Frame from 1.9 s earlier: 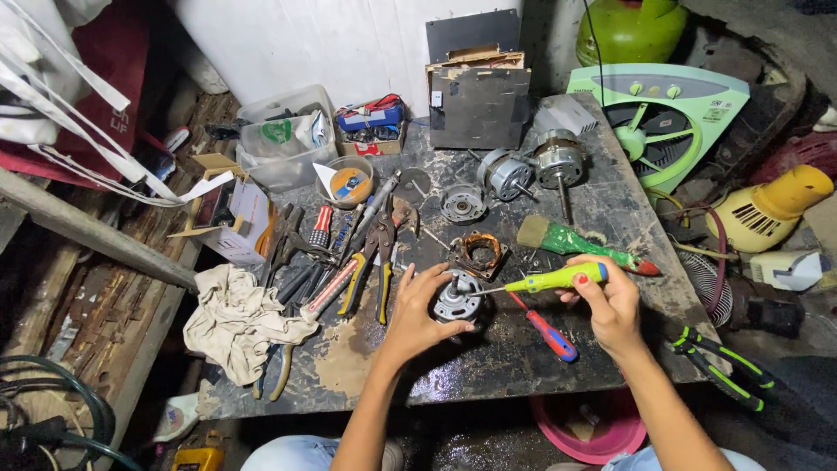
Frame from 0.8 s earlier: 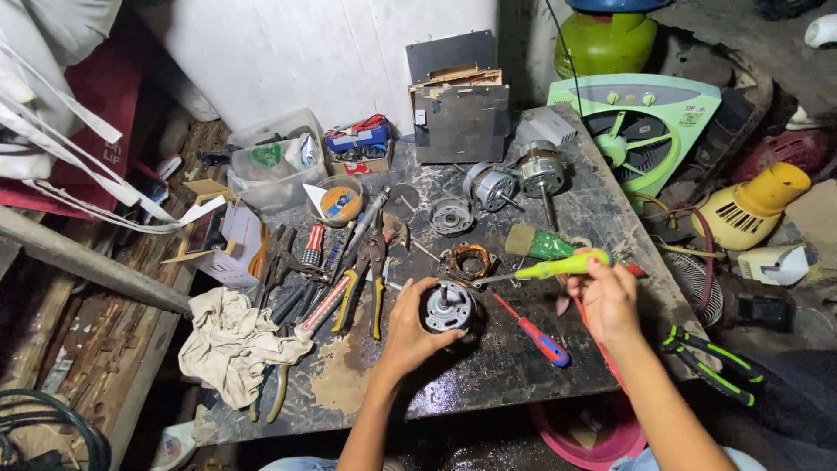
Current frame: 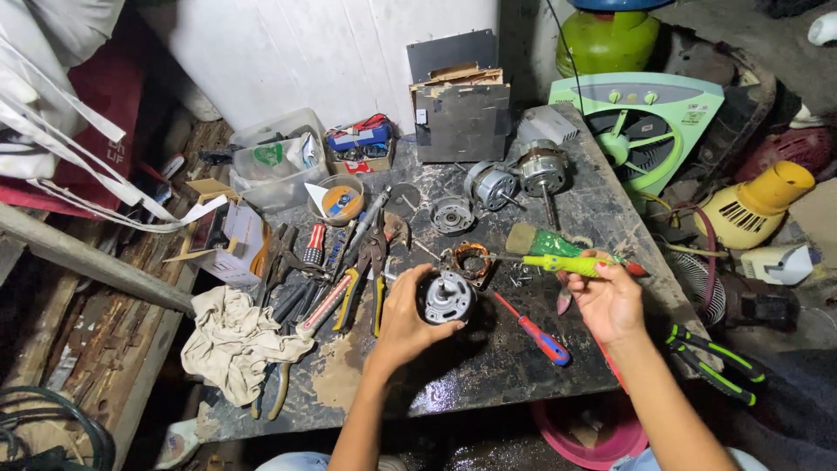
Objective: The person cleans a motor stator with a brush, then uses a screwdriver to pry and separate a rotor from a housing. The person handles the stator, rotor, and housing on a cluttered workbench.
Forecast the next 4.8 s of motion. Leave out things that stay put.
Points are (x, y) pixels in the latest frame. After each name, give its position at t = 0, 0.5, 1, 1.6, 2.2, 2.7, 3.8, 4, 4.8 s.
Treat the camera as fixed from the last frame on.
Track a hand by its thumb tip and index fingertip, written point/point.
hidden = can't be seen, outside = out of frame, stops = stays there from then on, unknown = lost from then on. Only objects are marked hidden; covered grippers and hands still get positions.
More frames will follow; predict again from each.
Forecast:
yellow-green screwdriver: (556, 263) (537, 272) (544, 267) (537, 265) (524, 281) stops
silver motor housing: (446, 298) (442, 296) (444, 302) (443, 299) (439, 299) (403, 281) (410, 293) (406, 289) (397, 291)
metal rotor with shaft: (443, 290) (438, 288) (440, 294) (436, 291) (444, 309) (429, 294) (426, 298) (434, 294) (435, 292)
left hand: (459, 326)/(430, 267) (454, 322)/(429, 266) (452, 329)/(431, 276) (452, 323)/(430, 275) (449, 322)/(426, 277) (397, 280)/(385, 270) (405, 290)/(397, 277) (397, 287)/(391, 277) (397, 287)/(384, 276)
right hand: (600, 263)/(587, 251) (552, 293)/(563, 273) (549, 292)/(560, 277) (546, 297)/(551, 284) (454, 328)/(455, 321) (454, 312)/(450, 308) (455, 303)/(456, 320) (463, 293)/(465, 319) (463, 290)/(466, 310)

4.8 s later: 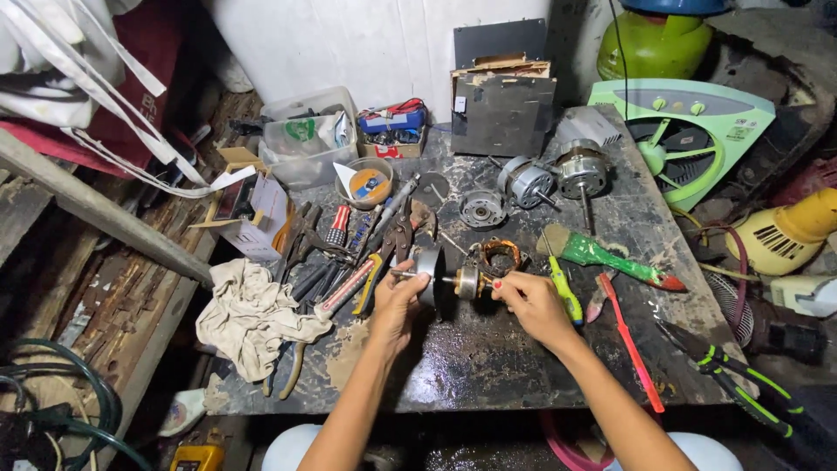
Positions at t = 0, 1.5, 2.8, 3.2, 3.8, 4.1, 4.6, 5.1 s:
silver motor housing: (428, 277) (459, 247) (454, 235) (454, 230) (467, 243) (470, 250) (458, 241) (472, 245)
metal rotor with shaft: (468, 283) (486, 263) (474, 265) (472, 263) (475, 265) (477, 269) (475, 268) (482, 269)
left hand: (430, 274)/(414, 261) (459, 233)/(446, 234) (448, 221)/(435, 219) (457, 227)/(445, 223) (464, 235)/(446, 221) (482, 252)/(462, 230) (453, 232)/(436, 219) (469, 236)/(451, 220)
right hand: (499, 283)/(500, 304) (504, 280)/(506, 275) (489, 293)/(486, 290) (489, 293)/(486, 291) (491, 296)/(487, 290) (491, 296)/(488, 293) (495, 296)/(489, 290) (497, 298)/(495, 294)

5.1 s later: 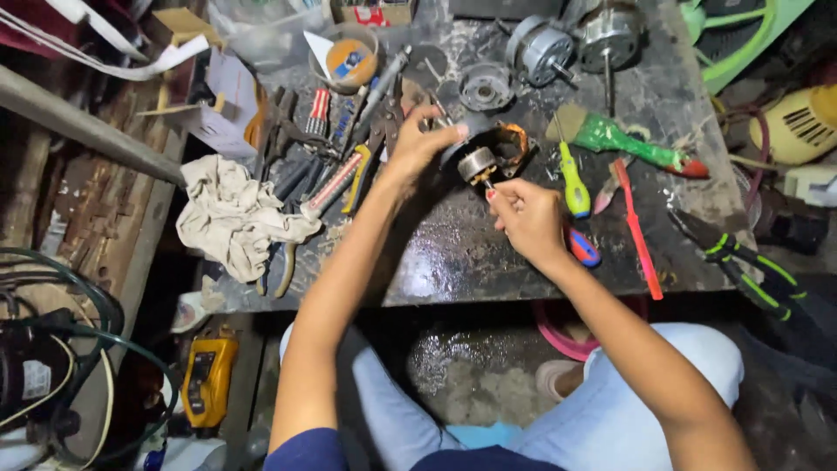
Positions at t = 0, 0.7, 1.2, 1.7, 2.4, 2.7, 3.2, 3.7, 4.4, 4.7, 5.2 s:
silver motor housing: (466, 140) (456, 138) (472, 153) (472, 156) (465, 155) (455, 150) (461, 163) (463, 162) (459, 151) (452, 145) (464, 159)
left hand: (462, 128)/(441, 111) (453, 129)/(437, 118) (477, 144)/(457, 129) (474, 143)/(453, 134) (465, 143)/(445, 136) (449, 136)/(432, 130) (459, 143)/(441, 137) (456, 147)/(438, 138) (458, 140)/(439, 130) (452, 133)/(434, 126) (465, 145)/(445, 134)

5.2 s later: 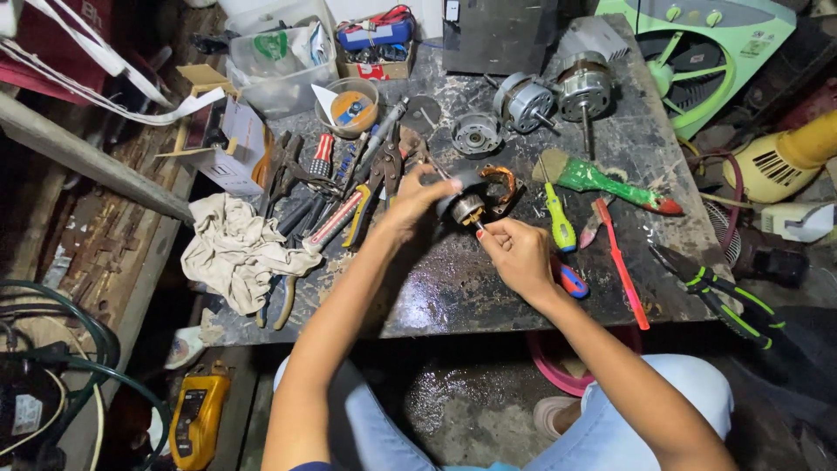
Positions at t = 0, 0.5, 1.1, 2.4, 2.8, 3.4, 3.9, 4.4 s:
silver motor housing: (462, 195) (451, 192) (446, 179) (452, 189) stops
left hand: (462, 182)/(444, 171) (449, 173)/(430, 162) (443, 168)/(429, 160) (447, 173)/(435, 170) (452, 172)/(439, 168) (444, 169)/(429, 160) stops

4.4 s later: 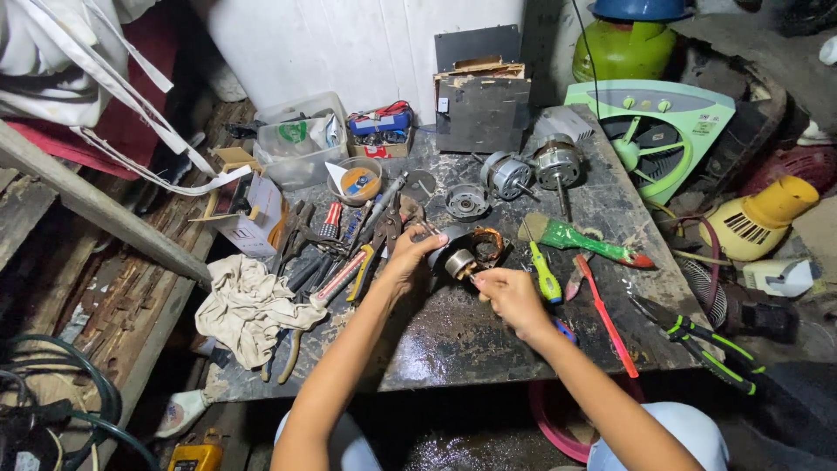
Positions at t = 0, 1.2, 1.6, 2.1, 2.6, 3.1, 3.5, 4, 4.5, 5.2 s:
silver motor housing: (449, 247) (450, 247) (445, 242) (444, 241) (441, 237) stops
left hand: (443, 235)/(431, 231) (444, 234)/(429, 229) (439, 230)/(429, 227) (437, 228)/(427, 227) (435, 227)/(423, 222) (431, 223)/(416, 219) stops
right hand: (480, 281)/(475, 278) (484, 277)/(475, 293) (477, 282)/(483, 271) (476, 278)/(479, 273) (488, 267)/(475, 285) (486, 265)/(478, 281) (483, 277)/(485, 270) (481, 279)/(486, 276) (481, 286)/(483, 287) (481, 284)/(494, 274)

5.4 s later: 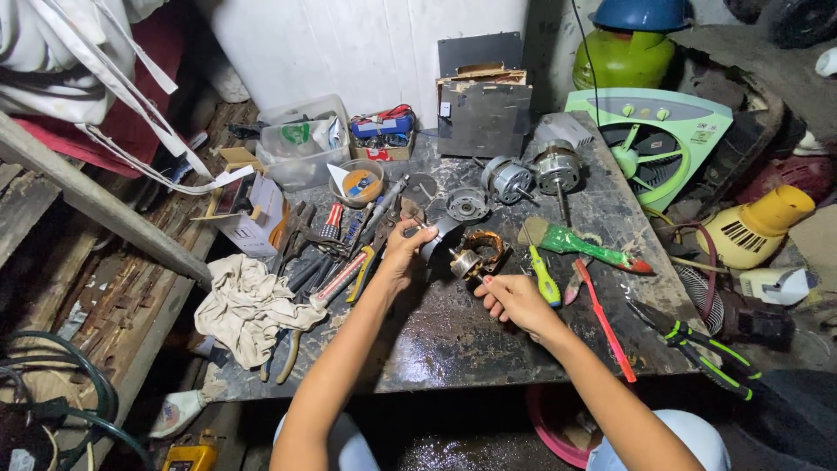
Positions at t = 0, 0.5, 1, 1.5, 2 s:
silver motor housing: (439, 235) (435, 237) (452, 244) (432, 233) (454, 246)
left hand: (433, 226)/(419, 221) (423, 226)/(411, 223) (441, 235)/(428, 223) (424, 225)/(410, 214) (449, 246)/(431, 212)

